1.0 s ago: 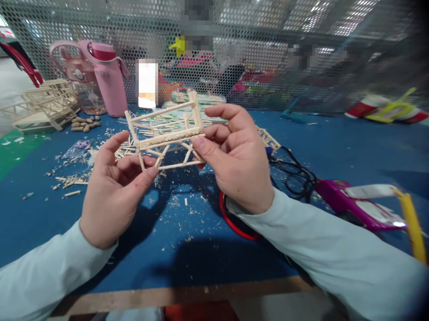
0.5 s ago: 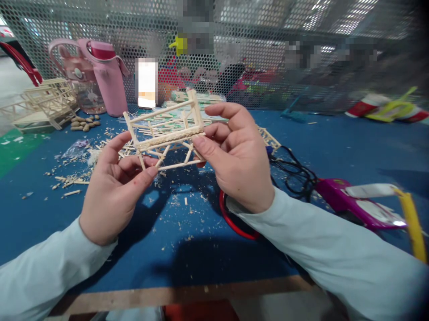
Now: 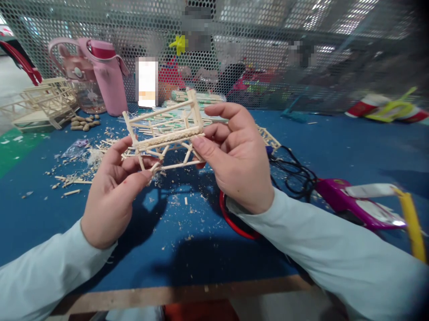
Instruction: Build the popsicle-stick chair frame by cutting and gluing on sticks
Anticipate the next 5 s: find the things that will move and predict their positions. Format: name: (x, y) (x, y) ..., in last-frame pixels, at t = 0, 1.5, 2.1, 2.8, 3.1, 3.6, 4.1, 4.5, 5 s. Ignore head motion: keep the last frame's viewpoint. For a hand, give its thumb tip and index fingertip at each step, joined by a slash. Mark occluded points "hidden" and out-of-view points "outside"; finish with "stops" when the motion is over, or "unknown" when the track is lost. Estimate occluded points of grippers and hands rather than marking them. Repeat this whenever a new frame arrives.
wooden stick chair frame: (166, 135) (190, 153) (192, 153) (187, 154) (194, 150) (204, 172) (204, 185) (205, 187) (202, 188)
left hand: (155, 168)/(140, 137) (183, 180)/(161, 146) (177, 180)/(154, 145) (176, 171)/(151, 147) (179, 169)/(154, 149) (186, 193)/(158, 171) (176, 210)/(152, 187) (177, 215)/(155, 193) (178, 217)/(153, 193)
right hand: (190, 137)/(203, 113) (176, 187)/(202, 145) (180, 180)/(204, 141) (195, 158)/(203, 153) (208, 150)/(213, 143) (211, 219)/(207, 202) (181, 229)/(180, 213) (185, 229)/(183, 215) (181, 221)/(182, 213)

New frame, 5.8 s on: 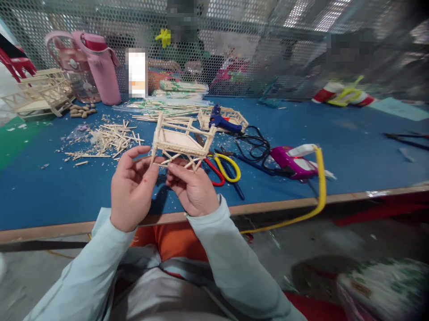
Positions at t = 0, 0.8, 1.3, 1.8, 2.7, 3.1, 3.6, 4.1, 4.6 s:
wooden stick chair frame: (182, 143) (181, 142) (180, 142) (178, 141) (146, 139) stops
left hand: (161, 162)/(150, 150) (164, 163)/(149, 152) (156, 165)/(140, 142) (160, 166)/(140, 141) (153, 175)/(150, 175) (147, 173)/(141, 182) (151, 177)/(148, 182) (153, 178)/(149, 183) (144, 175)/(150, 176)
right hand: (167, 164)/(171, 163) (165, 164)/(169, 166) (164, 165)/(168, 165) (163, 165)/(166, 162) (165, 155)/(161, 153) (167, 167)/(153, 149) (188, 130)/(180, 131) (171, 153)/(170, 152) (169, 159)/(160, 151)

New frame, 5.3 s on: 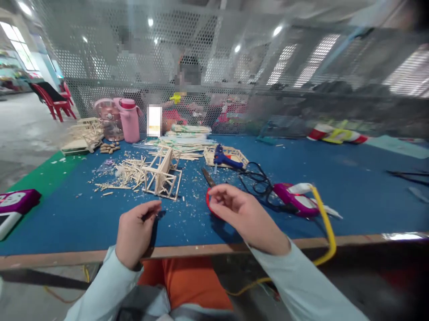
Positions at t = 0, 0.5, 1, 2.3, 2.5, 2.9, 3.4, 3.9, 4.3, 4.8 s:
wooden stick chair frame: (163, 174) (163, 174) (163, 174) (172, 167) (171, 169) (170, 159) (170, 169) (175, 172) (178, 168) (178, 166)
left hand: (155, 210)/(160, 204) (115, 168)/(122, 167) (139, 170)/(140, 168) (138, 161)/(137, 167) (134, 156)/(134, 167) (159, 176)/(159, 182) (150, 173)/(152, 172) (157, 174)/(159, 174) (151, 176)/(156, 172) (159, 180)/(159, 184)
right hand: (209, 203)/(207, 197) (231, 214)/(231, 235) (213, 217)/(212, 210) (172, 158)/(173, 159) (175, 159)/(171, 157) (156, 177)/(167, 183) (171, 147)/(173, 157) (173, 145)/(174, 156) (187, 134)/(188, 147) (187, 134)/(188, 146)

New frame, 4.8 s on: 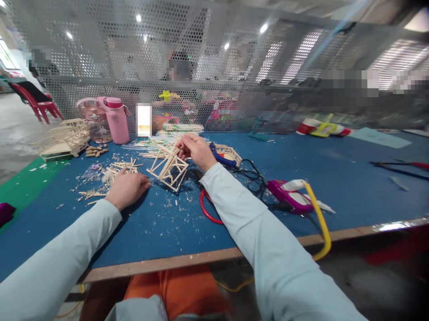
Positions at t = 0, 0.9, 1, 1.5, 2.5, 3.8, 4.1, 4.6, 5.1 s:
wooden stick chair frame: (169, 168) (163, 175) stops
blue-handled cutting pliers: (243, 200) (243, 200) (243, 200) (243, 200) (235, 201) (210, 209) (193, 214) (188, 218) (187, 223)
short wooden stick: hidden hidden hidden (171, 224) (164, 209) (166, 205) (167, 204) (171, 205) (172, 210)
left hand: (149, 183)/(150, 187) (148, 180)/(151, 181) (143, 179)/(146, 176) (170, 227)/(175, 221) (164, 217)/(167, 218) unknown
right hand: (177, 132)/(178, 146) (162, 143)/(164, 154) (173, 137)/(173, 148) (170, 227)/(168, 228) (230, 213)/(231, 207) (205, 249)/(180, 196) (216, 231)/(192, 195) (208, 232)/(185, 199) (208, 236)/(183, 206)

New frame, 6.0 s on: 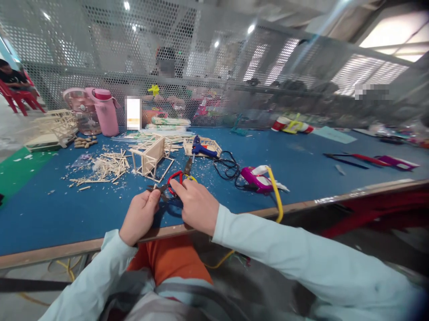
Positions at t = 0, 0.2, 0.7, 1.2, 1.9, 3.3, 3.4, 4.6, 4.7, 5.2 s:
wooden stick chair frame: (151, 160) (151, 160) (151, 160) (151, 160) (151, 160) (151, 160) (151, 160) (156, 153) (160, 149) (163, 144)
blue-handled cutting pliers: (166, 196) (166, 194) (170, 185) (170, 189) (217, 187) hidden hidden (208, 173) stops
short wooden stick: (154, 189) (154, 185) (156, 183) hidden hidden (161, 175) (163, 177) (175, 166) (167, 162) hidden
left hand: (161, 187)/(154, 209) (159, 186)/(153, 207) (159, 183)/(157, 198) (126, 175)/(124, 177) (152, 184)/(149, 190) (151, 172)/(151, 174) (148, 171)/(145, 179) (139, 151)/(140, 153) (143, 146)/(143, 147) (148, 144)/(146, 138)
right hand: (182, 199)/(169, 181) (181, 196)/(168, 179) (184, 200)/(171, 178) (187, 206)/(169, 184) (212, 194)/(217, 187) (163, 179)/(164, 181) (163, 177)/(164, 179) (175, 168)/(178, 171) (169, 166)/(170, 169) (165, 169)/(165, 171)

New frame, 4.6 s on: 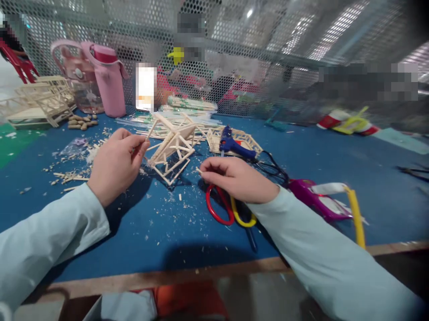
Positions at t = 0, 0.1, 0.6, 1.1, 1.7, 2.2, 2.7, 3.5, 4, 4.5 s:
wooden stick chair frame: (171, 147) (177, 141) (182, 135) (190, 140) (182, 137) (184, 140) (186, 139) (186, 137) stops
short wooden stick: (198, 170) (187, 164) hidden hidden (183, 185) (182, 187) (186, 157) (183, 156) (177, 194) (177, 194)
left hand: (148, 144)/(148, 146) (153, 136)/(153, 137) (162, 133)/(159, 124) (179, 140)/(173, 157) (164, 135)/(162, 145) (170, 145)/(166, 149) (178, 153)/(169, 148) (177, 151)/(168, 146) (178, 151)/(168, 146) (170, 147)/(165, 145)
right hand: (200, 174)/(203, 179) (189, 170)/(191, 174) (182, 173)/(182, 175) (180, 173)/(172, 172) (185, 186)/(185, 189) (186, 189)/(183, 192) (188, 160)/(182, 164) (187, 159)/(178, 164) (185, 158)/(177, 162) (226, 140)/(230, 153)

